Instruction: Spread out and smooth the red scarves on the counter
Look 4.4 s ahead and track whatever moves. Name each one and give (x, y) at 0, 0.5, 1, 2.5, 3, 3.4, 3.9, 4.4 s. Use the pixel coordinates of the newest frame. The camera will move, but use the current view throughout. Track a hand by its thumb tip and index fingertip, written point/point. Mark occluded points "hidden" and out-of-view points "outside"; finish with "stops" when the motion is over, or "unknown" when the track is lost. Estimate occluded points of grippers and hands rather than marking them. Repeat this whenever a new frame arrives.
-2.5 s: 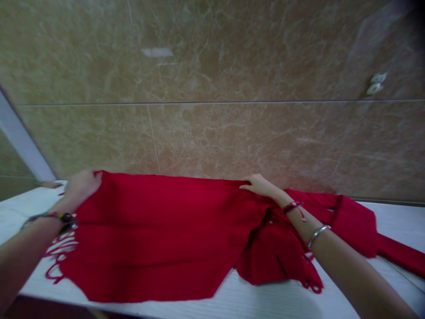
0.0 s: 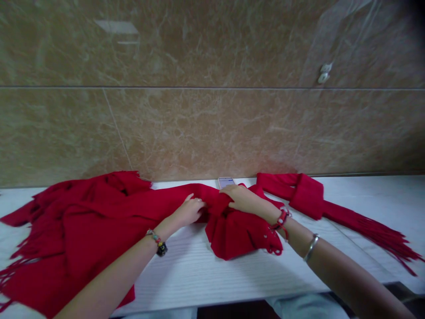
red fringed scarf: (136, 222) (134, 224) (138, 241) (137, 239) (141, 241) (167, 241) (167, 256) (177, 254)
left hand: (201, 212)/(207, 208) (203, 206)/(214, 202) unknown
right hand: (230, 203)/(220, 195) (233, 198)/(227, 199) (213, 210)/(207, 211) (222, 225)/(215, 204) (248, 177)/(241, 176) (265, 176)/(252, 164) (255, 189)/(251, 181) (255, 196)/(251, 185)

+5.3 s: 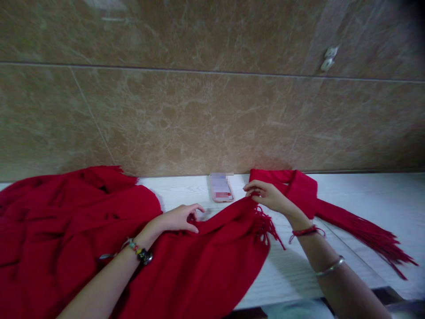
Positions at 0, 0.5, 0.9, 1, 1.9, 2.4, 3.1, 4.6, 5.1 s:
red fringed scarf: (163, 270) (161, 264) (162, 248) (162, 248) (169, 226) (150, 220) (158, 220) (172, 212) (172, 212)
left hand: (198, 233)/(206, 218) (189, 215)/(186, 217) (183, 206)/(182, 206) (177, 214)/(176, 212) (172, 179)/(173, 180) (213, 213)/(209, 198) (219, 235)/(217, 212) (213, 232)/(214, 211) unknown
right hand: (254, 198)/(245, 191) (254, 209)/(246, 210) (246, 200)/(245, 203) (249, 199)/(247, 202) (235, 175)/(232, 175) (238, 206)/(235, 192) (269, 221)/(260, 209) (268, 218)/(258, 217) (271, 207)/(262, 208)

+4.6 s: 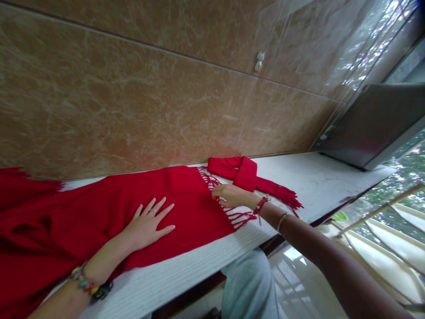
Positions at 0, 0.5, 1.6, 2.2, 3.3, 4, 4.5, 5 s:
red fringed scarf: (120, 217) (120, 217) (126, 221) (125, 224) (128, 231) (96, 232) (82, 256) (98, 245)
right hand: (222, 200)/(214, 201) (224, 191)/(217, 193) (213, 183)/(207, 183) (212, 172)/(209, 173) (188, 171)/(189, 169) (209, 164)/(205, 163) (220, 220)/(217, 225) (206, 195)/(204, 194)

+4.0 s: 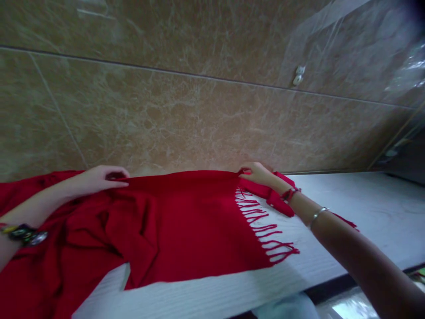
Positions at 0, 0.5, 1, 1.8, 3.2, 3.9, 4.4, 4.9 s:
red fringed scarf: (139, 230) (130, 251) (138, 243) (132, 237) (142, 228) (154, 226) stops
left hand: (132, 185)/(129, 185) (139, 236)/(142, 237) (167, 217)/(169, 212) (155, 218)/(156, 211) (203, 249)/(216, 237) (209, 245)/(214, 241) (210, 240)/(212, 241) (213, 226)/(219, 225)
right hand: (241, 177)/(237, 176) (256, 242)/(252, 248) (236, 209)/(234, 208) (244, 203)/(241, 201) (261, 233)/(251, 228) (267, 236)/(262, 239) (264, 230)/(260, 232) (263, 212)/(258, 213)

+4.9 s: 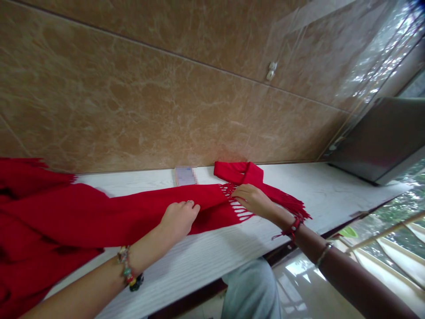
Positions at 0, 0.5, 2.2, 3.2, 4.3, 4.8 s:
left hand: (188, 213)/(194, 212) (168, 226)/(182, 224) (212, 229)/(217, 211) (212, 234)/(215, 215) (212, 234)/(211, 210) unknown
right hand: (234, 197)/(230, 198) (238, 219)/(234, 221) (236, 197)/(230, 196) (247, 217)/(243, 221) (232, 198)/(226, 197) (233, 190)/(227, 191)

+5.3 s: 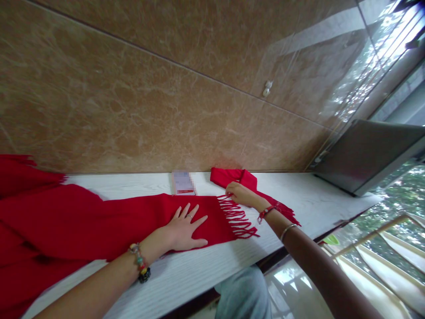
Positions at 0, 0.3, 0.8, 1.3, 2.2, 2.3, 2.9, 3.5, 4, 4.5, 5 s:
red fringed scarf: (120, 226) (118, 227) (120, 226) (117, 223) (75, 244) (74, 245) (65, 251) (63, 253) (73, 245) stops
left hand: (209, 244)/(207, 217) (209, 244)/(207, 217) (209, 244)/(208, 217) (173, 213)/(173, 200) outside outside outside (115, 262)/(128, 231) (142, 236)/(155, 220) (134, 251)/(157, 233) (148, 254)/(160, 229)
right hand: (233, 194)/(228, 197) (224, 197)/(220, 199) (206, 199)/(203, 191) (206, 202)/(203, 194) (185, 233)/(174, 217) (181, 244)/(167, 230) (187, 243)/(172, 230) (192, 242)/(177, 229) (193, 231)/(183, 217) (195, 234)/(184, 218) (190, 248)/(176, 237)

